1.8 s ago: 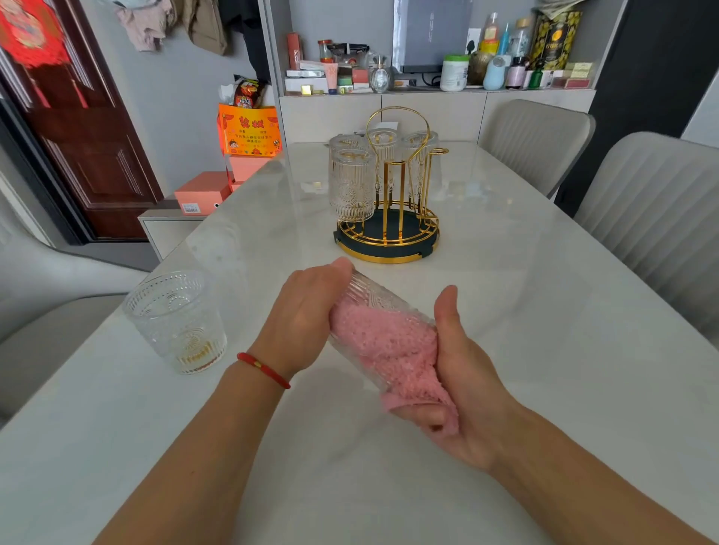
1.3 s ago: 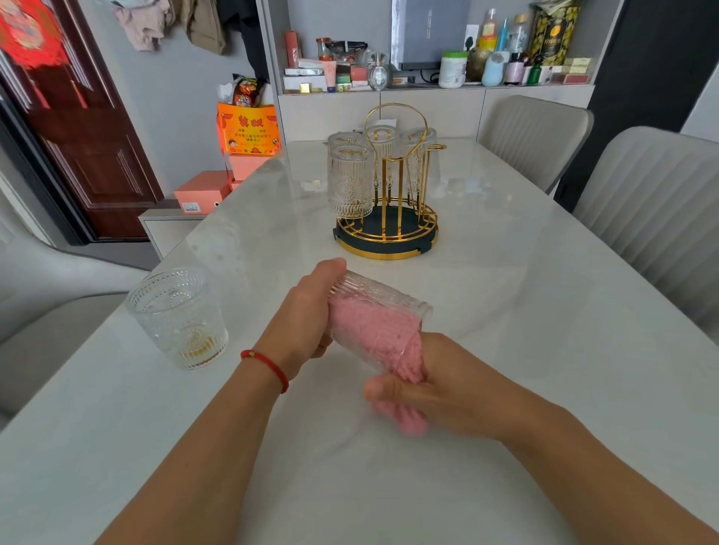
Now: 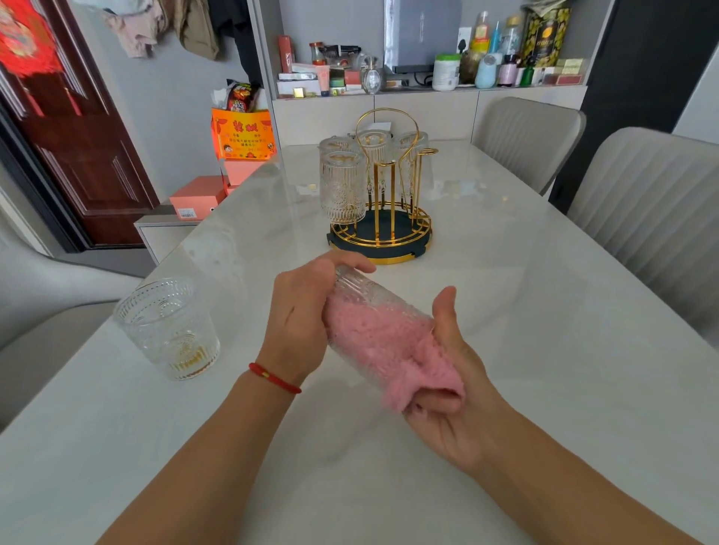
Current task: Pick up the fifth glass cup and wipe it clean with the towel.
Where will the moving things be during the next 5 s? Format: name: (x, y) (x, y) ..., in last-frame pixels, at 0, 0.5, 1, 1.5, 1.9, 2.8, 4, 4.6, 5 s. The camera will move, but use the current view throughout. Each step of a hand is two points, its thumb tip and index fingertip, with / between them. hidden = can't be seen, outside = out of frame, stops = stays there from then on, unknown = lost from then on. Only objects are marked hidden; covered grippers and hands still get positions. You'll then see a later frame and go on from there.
clear ribbed glass cup: (376, 325) (369, 338) (369, 340) (371, 328) (373, 328) (368, 321) (369, 321) (369, 320) (370, 331)
pink towel: (395, 353) (388, 361) (380, 363) (390, 349) (374, 356) (382, 341) (386, 346) (389, 348) (389, 351)
left hand: (328, 258)/(372, 271) (338, 266)/(388, 281) (342, 276)/(387, 301) (319, 263)/(367, 272) (341, 262)/(369, 296) (337, 260)/(372, 292) (333, 263)/(367, 269) (312, 255)/(365, 254) (333, 263)/(378, 284)
right hand: (448, 281)/(372, 322) (424, 292)/(364, 372) (412, 297)/(406, 418) (432, 279)/(359, 322) (353, 391)/(384, 415) (417, 275)/(395, 386) (445, 279)/(369, 323) (446, 277)/(356, 315) (427, 284)/(373, 354)

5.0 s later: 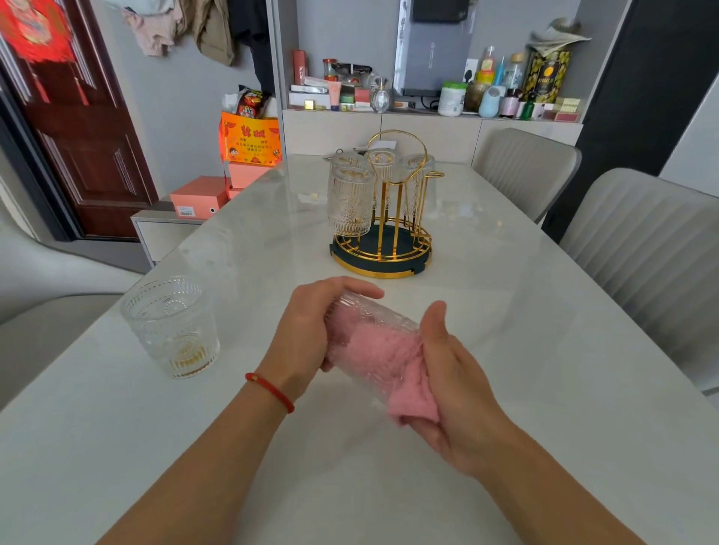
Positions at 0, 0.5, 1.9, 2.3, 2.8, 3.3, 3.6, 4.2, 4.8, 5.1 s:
clear ribbed glass cup: (373, 342) (376, 340) (379, 335) (366, 326) (367, 324) (389, 324) (397, 322) (404, 326) (410, 313) (368, 303)
pink towel: (391, 362) (382, 367) (395, 354) (377, 349) (393, 343) (414, 341) (426, 331) (436, 333) (461, 324) (505, 303)
left hand: (341, 273)/(383, 297) (352, 281)/(380, 310) (335, 274)/(370, 289) (328, 270)/(354, 294) (314, 274)/(343, 280) (337, 270)/(370, 284) (360, 285)/(391, 291) (357, 279)/(380, 320) (370, 296)/(388, 268) (333, 265)/(359, 255)
right hand: (433, 300)/(373, 365) (411, 310)/(397, 413) (445, 293)/(369, 331) (374, 343)/(372, 372) (424, 295)/(417, 333) (441, 296)/(435, 355) (456, 285)/(424, 338) (461, 287)/(443, 334) (490, 294)/(502, 311) (558, 275)/(544, 290)

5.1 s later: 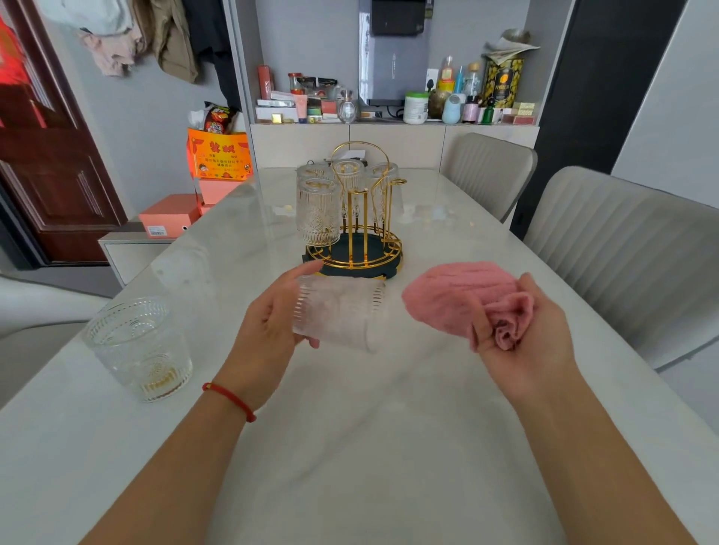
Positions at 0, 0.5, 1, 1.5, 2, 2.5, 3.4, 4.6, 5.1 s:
clear ribbed glass cup: (337, 311) (342, 317) (353, 332) (355, 330) (353, 328) (344, 346) (353, 336) (359, 343) (358, 343)
pink towel: (466, 301) (397, 323) (385, 367) (392, 370) (393, 373) (395, 338) (404, 338) (417, 327) (419, 324)
left hand: (300, 276)/(326, 265) (295, 296)/(329, 303) (315, 301)/(337, 312) (318, 295)/(341, 332) (322, 291)/(341, 331) (321, 318)/(311, 351) (324, 299)/(333, 337) (333, 299)/(347, 353) (339, 294)/(348, 343)
right hand: (513, 271)/(498, 286) (418, 281)/(378, 278) (387, 314)/(368, 325) (392, 321)/(398, 359) (392, 313)/(395, 355) (380, 332)/(395, 343) (390, 326)/(403, 335) (395, 319)/(409, 313) (392, 323)/(405, 304)

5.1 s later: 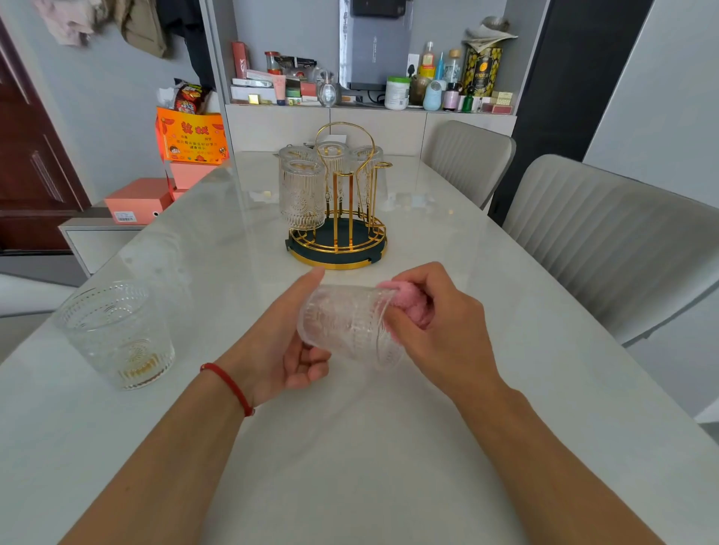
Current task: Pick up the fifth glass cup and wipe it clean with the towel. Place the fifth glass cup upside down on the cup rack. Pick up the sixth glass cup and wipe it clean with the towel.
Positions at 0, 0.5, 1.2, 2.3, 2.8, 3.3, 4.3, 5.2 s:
clear ribbed glass cup: (348, 324) (306, 270) (324, 295) (381, 165) (379, 189) stops
clear ribbed glass cup: (119, 334) (119, 334) (119, 334) (119, 334) (111, 337) (104, 341) (380, 289) (402, 289)
pink towel: (409, 303) (405, 293) (374, 274) (433, 293) (412, 295) (313, 342) (413, 294) (427, 307)
left hand: (328, 275)/(337, 324) (321, 261)/(296, 236) (368, 310)/(340, 260) (403, 144)/(366, 150) (365, 196)/(350, 182) (166, 353)/(96, 319) (401, 313)/(377, 261) (386, 285)/(381, 313)
right hand: (383, 302)/(395, 284) (407, 276)/(399, 267) (351, 295)/(341, 258) (432, 266)/(428, 271) (446, 265)/(409, 257) (324, 327)/(310, 307) (397, 246)/(386, 252) (454, 251)/(396, 265)

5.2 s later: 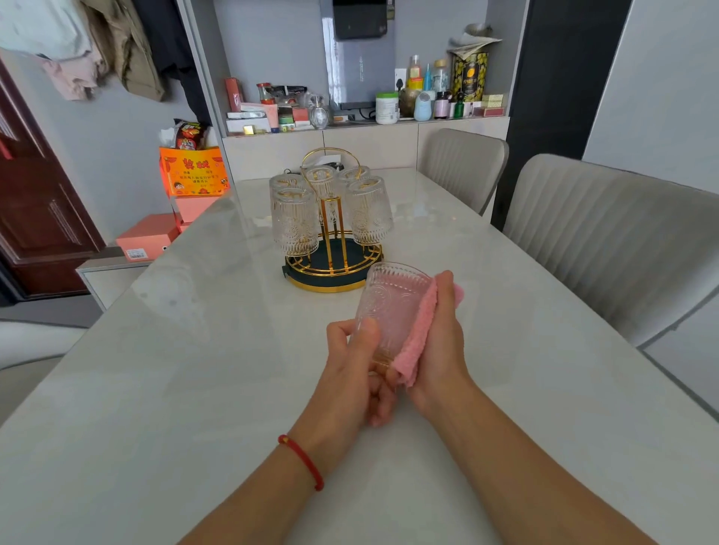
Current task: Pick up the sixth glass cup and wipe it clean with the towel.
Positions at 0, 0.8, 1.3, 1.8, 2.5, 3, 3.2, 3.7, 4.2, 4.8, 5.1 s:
left hand: (374, 311)/(372, 340) (387, 319)/(386, 369) (385, 318)/(389, 368) (388, 323)/(388, 373) (367, 321)/(372, 405) (366, 322)/(375, 408) (380, 325)/(381, 401) (380, 328)/(384, 397) (370, 323)/(387, 394) (363, 319)/(392, 402) (375, 321)/(388, 394)
right hand: (442, 269)/(387, 287) (450, 269)/(400, 278) (453, 275)/(406, 283) (455, 279)/(411, 286) (448, 278)/(401, 286) (447, 277)/(398, 287) (449, 280)/(404, 287) (443, 280)/(398, 293) (442, 275)/(398, 291) (439, 273)/(397, 293) (447, 275)/(410, 295)

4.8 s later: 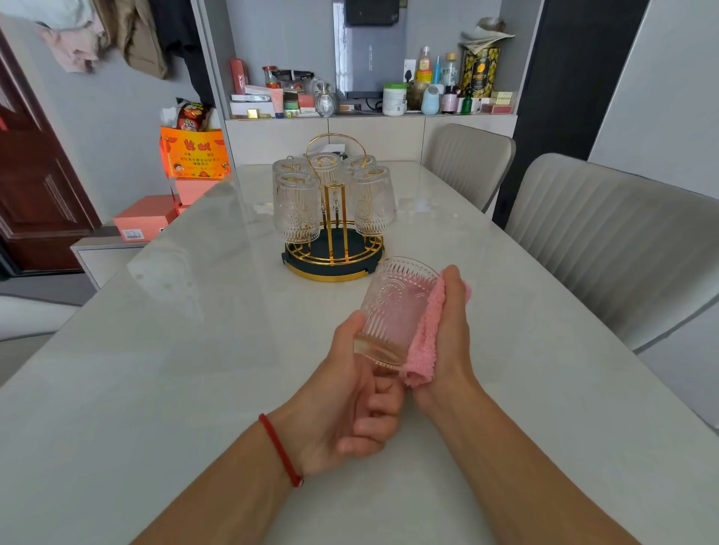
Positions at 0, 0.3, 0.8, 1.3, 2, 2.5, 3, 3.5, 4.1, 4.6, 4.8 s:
clear ribbed glass cup: (395, 314) (398, 306) (402, 310) (396, 311) (369, 312) (327, 303) (321, 348) (316, 349) (308, 351) (314, 358) (309, 353)
pink towel: (424, 330) (425, 329) (428, 331) (426, 329) (444, 307) (375, 303) (322, 353) (328, 361) (315, 365) (308, 367) (299, 364)
left hand: (363, 307)/(389, 391) (375, 310)/(385, 384) (372, 312)/(382, 383) (360, 307)/(390, 381) (360, 322)/(336, 323) (295, 292)/(313, 310) (283, 289)/(275, 331) (267, 291)/(289, 321) (257, 283)/(300, 302) (278, 291)/(302, 335) (273, 285)/(307, 315)
right hand: (442, 265)/(399, 283) (450, 267)/(412, 286) (447, 265)/(408, 285) (439, 264)/(421, 293) (478, 260)/(454, 276) (388, 268)/(363, 275) (281, 400)/(268, 344) (367, 295)/(296, 356) (359, 327)/(319, 445) (283, 449)/(294, 407) (275, 428)/(294, 407)

